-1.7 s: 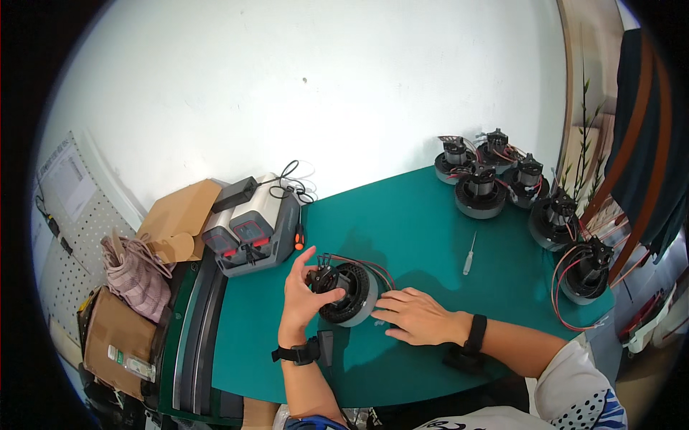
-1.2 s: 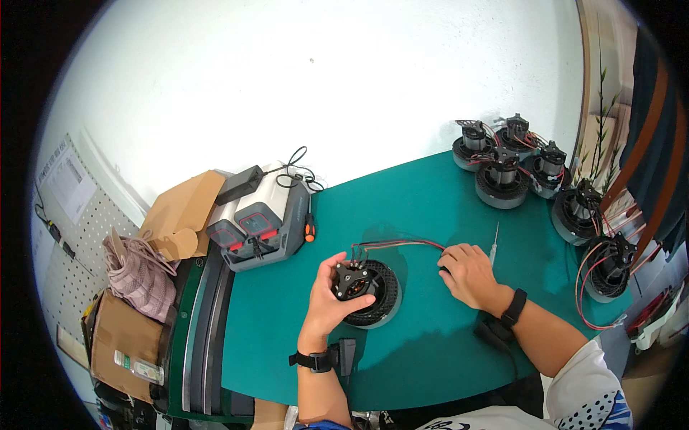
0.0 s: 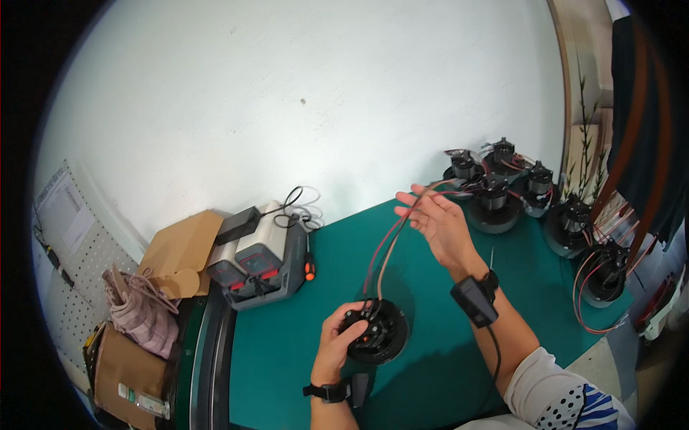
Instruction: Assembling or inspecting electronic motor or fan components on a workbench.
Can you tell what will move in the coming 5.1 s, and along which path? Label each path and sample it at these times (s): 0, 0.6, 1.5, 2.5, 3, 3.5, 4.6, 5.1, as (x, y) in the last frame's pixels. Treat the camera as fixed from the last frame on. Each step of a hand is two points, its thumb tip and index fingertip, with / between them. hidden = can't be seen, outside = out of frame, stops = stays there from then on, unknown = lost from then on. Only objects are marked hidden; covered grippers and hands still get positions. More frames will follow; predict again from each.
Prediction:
left hand: (366, 323)/(365, 306) (361, 325)/(359, 307) (381, 290)/(364, 254) (387, 274)/(388, 269) (358, 265)/(361, 266) (360, 273)/(357, 260) (394, 278)/(393, 251) (388, 279)/(385, 260)
right hand: (423, 195)/(412, 187) (427, 189)/(400, 194) (392, 210)/(388, 203) (390, 208)/(398, 229) (402, 214)/(390, 226) (385, 264)/(383, 255) (373, 280)/(383, 271) (390, 216)/(398, 234)

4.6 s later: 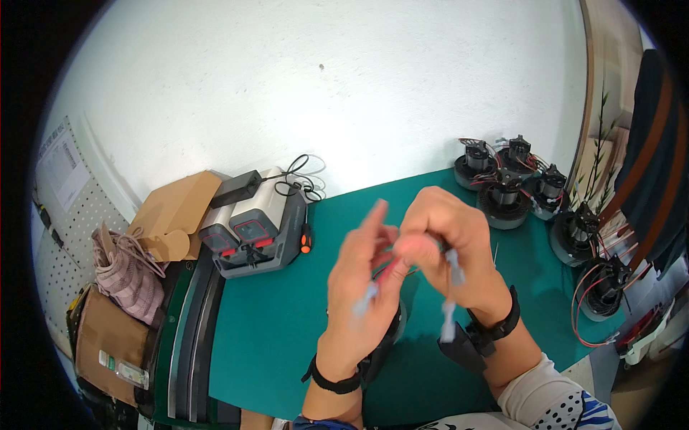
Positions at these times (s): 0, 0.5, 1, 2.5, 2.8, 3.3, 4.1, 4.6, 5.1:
black and silver fan motor with wires: (396, 320) (396, 320) (396, 320) (396, 320) (357, 324) (360, 318) (367, 314) (381, 306) (381, 309)
left hand: (404, 259)/(407, 230) (401, 260)/(401, 238) (393, 250)/(395, 242) (332, 290)/(342, 280) (366, 323)/(349, 276) (373, 297)/(351, 274) (357, 295)/(355, 282) (357, 300)/(363, 294) (351, 300)/(354, 305)
right hand: (388, 260)/(398, 251) (410, 192)/(414, 213) (413, 247)/(401, 210) (439, 228)/(454, 211) (449, 256)/(448, 214) (397, 330)/(388, 281) (392, 341)/(405, 271) (414, 304)/(409, 275) (414, 285)/(412, 286)

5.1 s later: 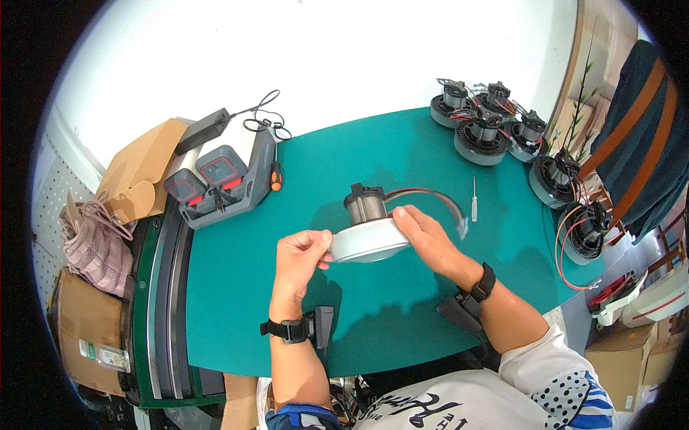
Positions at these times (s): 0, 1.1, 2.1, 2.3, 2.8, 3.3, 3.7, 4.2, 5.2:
black and silver fan motor with wires: (370, 227) (352, 225) (338, 204) (338, 204) (350, 203) (354, 212) (357, 214) (374, 222) (381, 226)
left hand: (329, 232)/(332, 240) (312, 233)/(315, 212) (312, 214)/(328, 215) (314, 213)/(332, 212) (323, 215)/(340, 216) (348, 235)/(313, 199) (315, 216)/(317, 203) (338, 229)/(326, 205) (352, 239)/(332, 203)
right hand: (397, 211)/(391, 218) (417, 213)/(388, 203) (384, 235)/(390, 203) (379, 245)/(388, 195) (383, 229)/(396, 191) (382, 236)/(397, 187) (383, 237)/(396, 184) (411, 203)/(403, 184) (423, 210)/(404, 183)

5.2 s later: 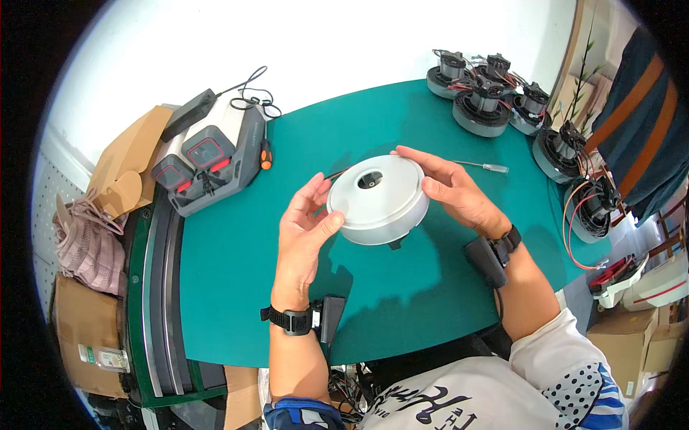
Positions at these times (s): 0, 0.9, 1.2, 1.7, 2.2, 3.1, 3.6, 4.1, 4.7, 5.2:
black and silver fan motor with wires: (378, 200) (392, 194) (393, 194) (384, 185) (379, 189) (362, 201) (355, 206) (353, 207) (349, 208) (345, 210)
small clear-handled screwdriver: (484, 166) (484, 166) (484, 166) (484, 166) (484, 166) (484, 166) (484, 166) (483, 167) (363, 204) (349, 186)
left hand: (346, 215)/(324, 178) (353, 225)/(342, 185) (347, 219)/(339, 185) (308, 204)/(308, 182) (316, 200)/(316, 184) (356, 223)/(317, 175) (347, 228)/(311, 187) (346, 227)/(310, 187) (331, 218)/(315, 195) (331, 220)/(314, 198)
right hand: (423, 181)/(401, 153) (429, 178)/(414, 150) (423, 225)/(413, 145) (416, 161)/(400, 147) (404, 183)/(402, 149) (394, 238)/(388, 157) (381, 223)/(381, 164) (492, 175)/(496, 161) (363, 208)/(369, 202) (342, 196)/(361, 198)

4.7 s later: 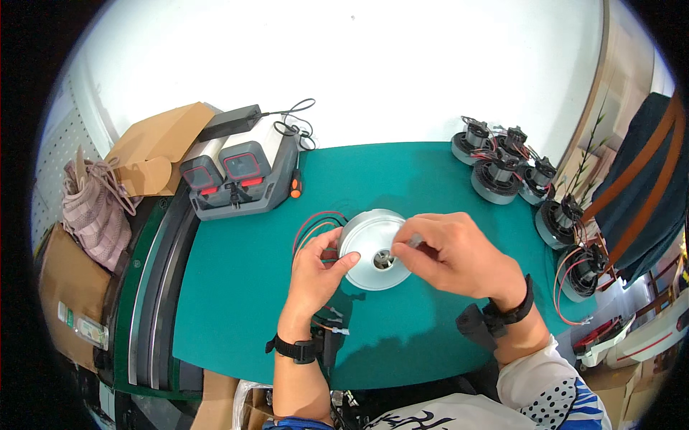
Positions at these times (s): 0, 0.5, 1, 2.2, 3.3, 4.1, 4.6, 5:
black and silver fan motor with wires: (374, 249) (369, 251) (378, 250) (400, 256) (411, 247) (400, 261) (403, 272) (408, 269)
small clear-handled screwdriver: (407, 248) (390, 229) (428, 206) (475, 230) stops
left hand: (357, 256)/(344, 232) (356, 258)/(342, 234) (356, 257)/(342, 233) (382, 285)/(378, 245) (356, 250)/(346, 232) (313, 230)/(315, 219) (357, 258)/(359, 244) (368, 267)/(372, 252)
right hand: (401, 251)/(406, 247) (380, 239)/(393, 243) (425, 207)/(421, 208) (423, 286)/(428, 234) (426, 282)/(434, 251) (430, 289)/(426, 274) (440, 289)/(440, 276) (444, 275)/(438, 264)

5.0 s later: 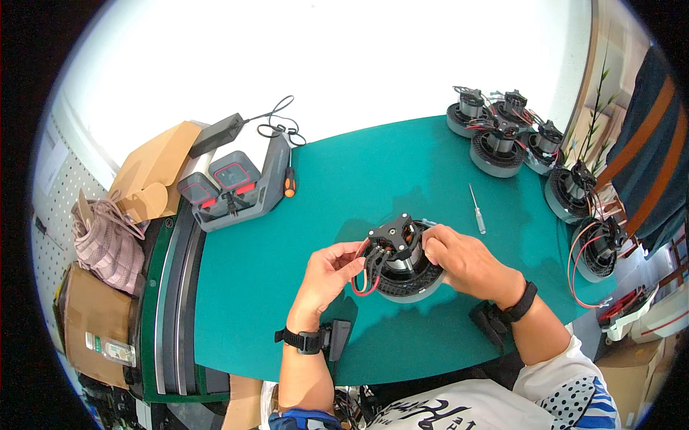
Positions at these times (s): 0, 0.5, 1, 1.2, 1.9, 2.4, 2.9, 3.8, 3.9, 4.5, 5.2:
black and silver fan motor with wires: (404, 259) (403, 259) (408, 262) (409, 262) (407, 262) (408, 266) (396, 286) (288, 428) (292, 428) (304, 418) (306, 420)
left hand: (364, 260)/(367, 244) (359, 248)/(362, 234) (374, 261)/(376, 247) (374, 260)/(377, 248) (376, 268)/(366, 235) (412, 286)/(400, 229) (405, 309)/(382, 267) (285, 424)/outside (287, 424)/outside (301, 412)/(306, 428) (307, 416)/(309, 421)
right hand: (443, 263)/(434, 253) (445, 266)/(436, 254) (448, 275)/(446, 262) (454, 269)/(455, 257) (439, 251)/(431, 236) (439, 250)/(429, 237) (419, 258)/(408, 250) (433, 242)/(424, 233) (434, 243)/(426, 234) (449, 237)/(444, 232) (438, 259)/(436, 253)

